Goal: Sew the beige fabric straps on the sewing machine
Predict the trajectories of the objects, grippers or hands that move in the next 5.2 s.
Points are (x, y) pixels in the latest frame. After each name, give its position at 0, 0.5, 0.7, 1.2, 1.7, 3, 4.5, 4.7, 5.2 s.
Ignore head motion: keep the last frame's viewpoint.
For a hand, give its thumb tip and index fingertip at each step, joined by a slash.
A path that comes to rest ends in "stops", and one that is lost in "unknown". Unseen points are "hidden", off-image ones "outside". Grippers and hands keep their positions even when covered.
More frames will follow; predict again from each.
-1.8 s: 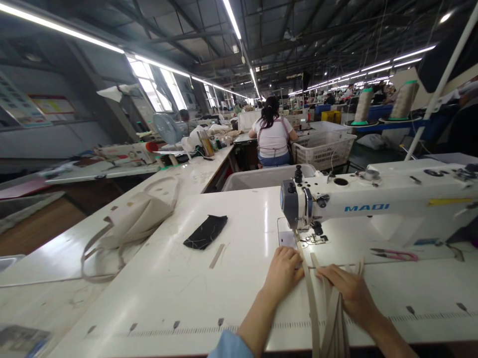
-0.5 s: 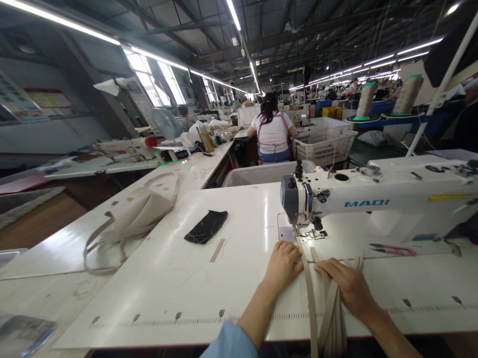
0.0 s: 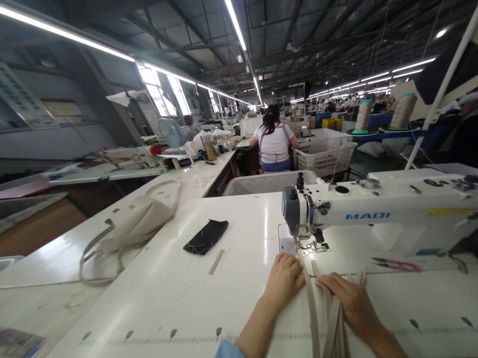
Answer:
bunch of beige fabric straps: (336, 323) (338, 321) (335, 319) (336, 321) (336, 324) (321, 319) (353, 315) (352, 311) (346, 313)
beige fabric strap: (311, 303) (313, 294) (311, 286) (306, 272) (302, 263) hidden hidden hidden hidden
beige fabric strap: hidden hidden hidden hidden hidden (307, 295) (316, 311) (314, 306) (314, 305)
left hand: (303, 275)/(305, 271) (307, 275)/(306, 271) (307, 276)/(305, 272) (304, 276)/(305, 273) (307, 275)/(305, 274) (300, 271)/(305, 261) (302, 273)/(305, 270) stops
right hand: (325, 291)/(318, 286) (325, 290)/(316, 284) (325, 289)/(316, 284) (326, 291)/(317, 283) (327, 294)/(318, 285) (312, 269)/(305, 263) (343, 281)/(337, 269) (344, 284)/(335, 266) (342, 290)/(325, 270)

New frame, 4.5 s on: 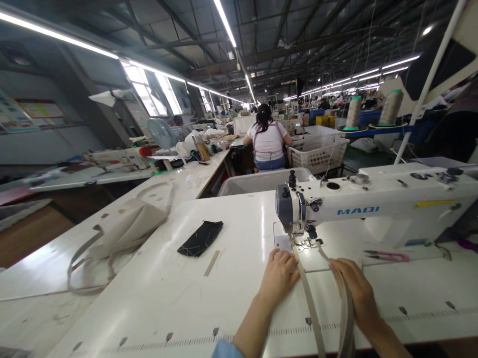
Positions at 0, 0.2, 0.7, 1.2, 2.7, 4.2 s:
bunch of beige fabric straps: (346, 308) (345, 304) (340, 307) (339, 312) (337, 322) (335, 319)
right hand: (336, 276)/(330, 265) (338, 279)/(328, 262) (335, 284)/(319, 266) (332, 282)/(314, 269) (327, 285)/(317, 272) (327, 290)/(319, 284)

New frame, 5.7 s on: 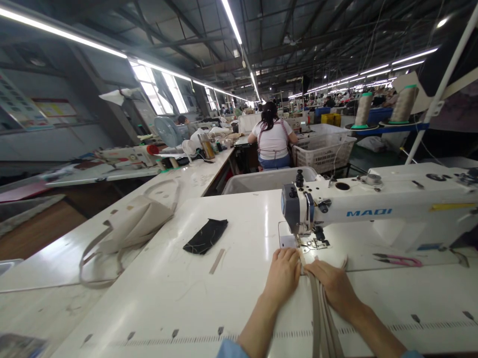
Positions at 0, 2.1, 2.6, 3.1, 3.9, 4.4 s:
bunch of beige fabric straps: (326, 316) (330, 291) (332, 294) (333, 297) (338, 317) (337, 311)
beige fabric strap: (314, 303) (303, 284) (305, 282) (306, 287) (316, 307) (315, 303)
left hand: (300, 264)/(305, 257) (303, 275)/(302, 267) (304, 276)/(301, 270) (303, 277)/(302, 270) (308, 274)/(306, 269) (307, 277)/(305, 272)

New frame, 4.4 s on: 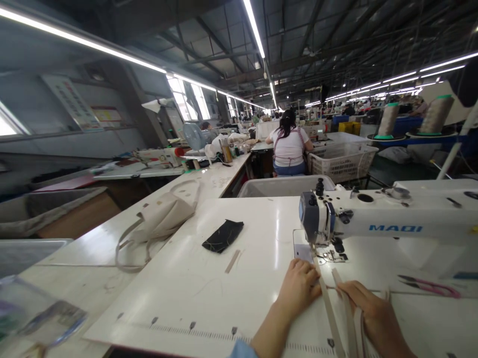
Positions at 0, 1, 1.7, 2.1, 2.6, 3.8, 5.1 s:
bunch of beige fabric straps: (355, 326) (356, 333) (355, 335) (355, 336) (356, 337) (351, 340) (353, 321)
beige fabric strap: (330, 313) (334, 319) (333, 321) (335, 321) (322, 281) hidden hidden
beige fabric strap: hidden hidden hidden hidden hidden (338, 321) (328, 315)
left hand: (323, 285)/(320, 280) (326, 285)/(321, 280) (326, 282)/(321, 278) (327, 283)/(321, 277) (323, 282)/(321, 277) (316, 271)/(322, 266) (322, 282)/(322, 269)
right hand: (347, 299)/(337, 290) (350, 298)/(340, 290) (349, 298)/(337, 289) (347, 298)/(335, 290) (348, 297)/(334, 288) (339, 290)/(326, 284) (336, 277)/(331, 270)

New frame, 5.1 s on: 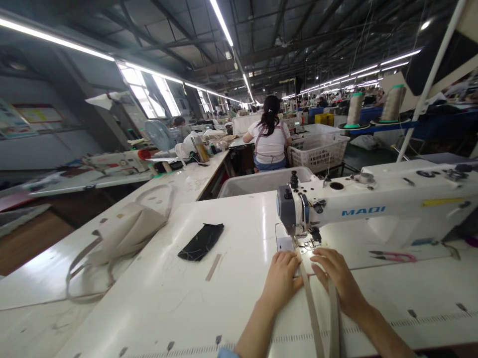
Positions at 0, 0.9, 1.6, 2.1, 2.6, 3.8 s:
bunch of beige fabric straps: (334, 310) (346, 316) (331, 286) (321, 277) (323, 278) (341, 322)
beige fabric strap: (312, 308) (316, 311) (304, 288) (301, 280) (301, 281) (319, 319)
left hand: (305, 276)/(304, 263) (305, 276)/(305, 265) (300, 278)/(301, 269) (300, 279)/(299, 272) (299, 277)/(299, 272) (304, 277)/(305, 269)
right hand: (316, 270)/(312, 263) (328, 276)/(324, 262) (339, 282)/(317, 264) (331, 284)/(313, 267) (333, 283)/(316, 265) (330, 284)/(318, 279)

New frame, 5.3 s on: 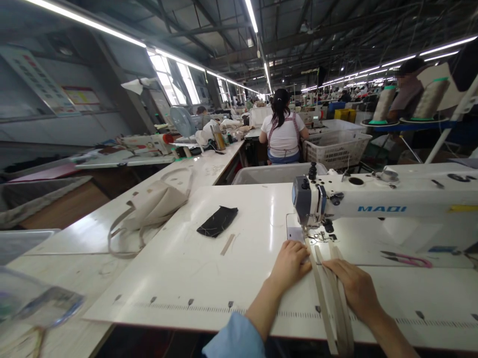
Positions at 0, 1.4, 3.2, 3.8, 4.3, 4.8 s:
bunch of beige fabric straps: (340, 306) (338, 304) (327, 258) hidden hidden (324, 256)
beige fabric strap: (322, 300) (306, 244) hidden hidden hidden hidden
beige fabric strap: hidden (329, 291) (307, 251) hidden hidden (305, 251)
left hand: (309, 263)/(311, 258) (307, 254)/(311, 249) (307, 253)/(308, 244) unknown
right hand: (338, 274)/(324, 266) (332, 271)/(319, 264) (323, 249)/(318, 246) unknown

